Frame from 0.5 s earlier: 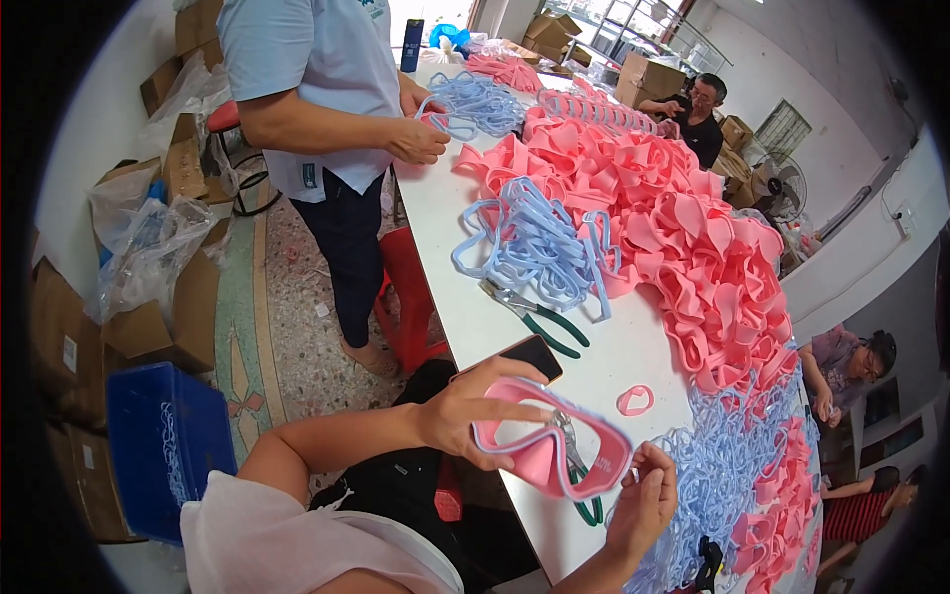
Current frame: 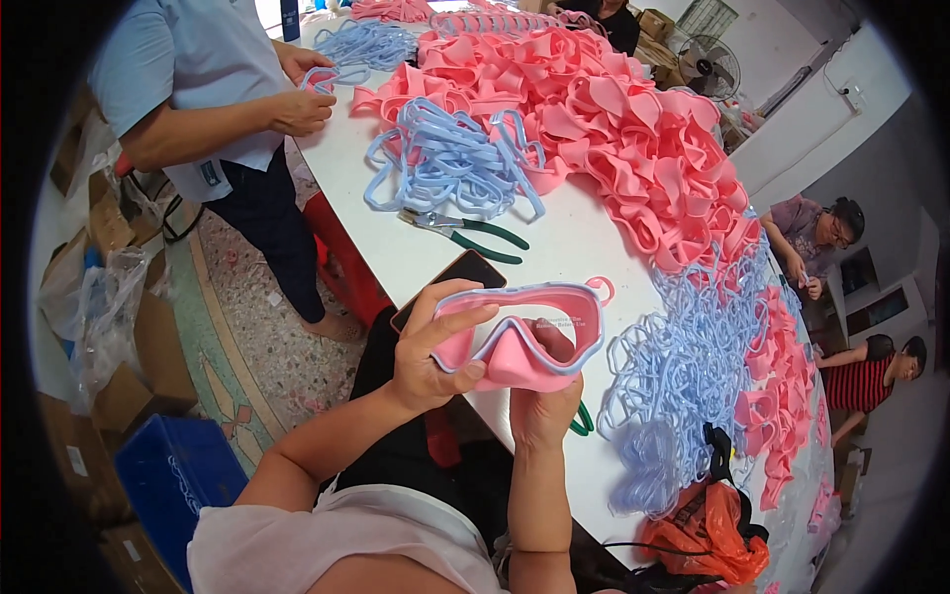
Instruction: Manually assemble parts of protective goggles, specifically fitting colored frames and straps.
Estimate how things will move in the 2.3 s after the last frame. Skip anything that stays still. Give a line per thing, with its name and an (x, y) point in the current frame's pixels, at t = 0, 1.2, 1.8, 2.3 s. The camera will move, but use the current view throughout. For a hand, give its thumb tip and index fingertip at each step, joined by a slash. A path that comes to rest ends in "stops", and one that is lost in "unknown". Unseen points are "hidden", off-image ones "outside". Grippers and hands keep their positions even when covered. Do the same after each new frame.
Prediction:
pink goggles with light blue frame: (515, 330) (499, 343) (492, 340) (496, 347)
left hand: (490, 369)/(490, 307) (473, 372)/(484, 330) (460, 361)/(478, 316) (461, 370)/(486, 327)
right hand: (536, 351)/(540, 321) (570, 354)/(575, 325) (544, 390)/(552, 370) (548, 356)/(568, 315)

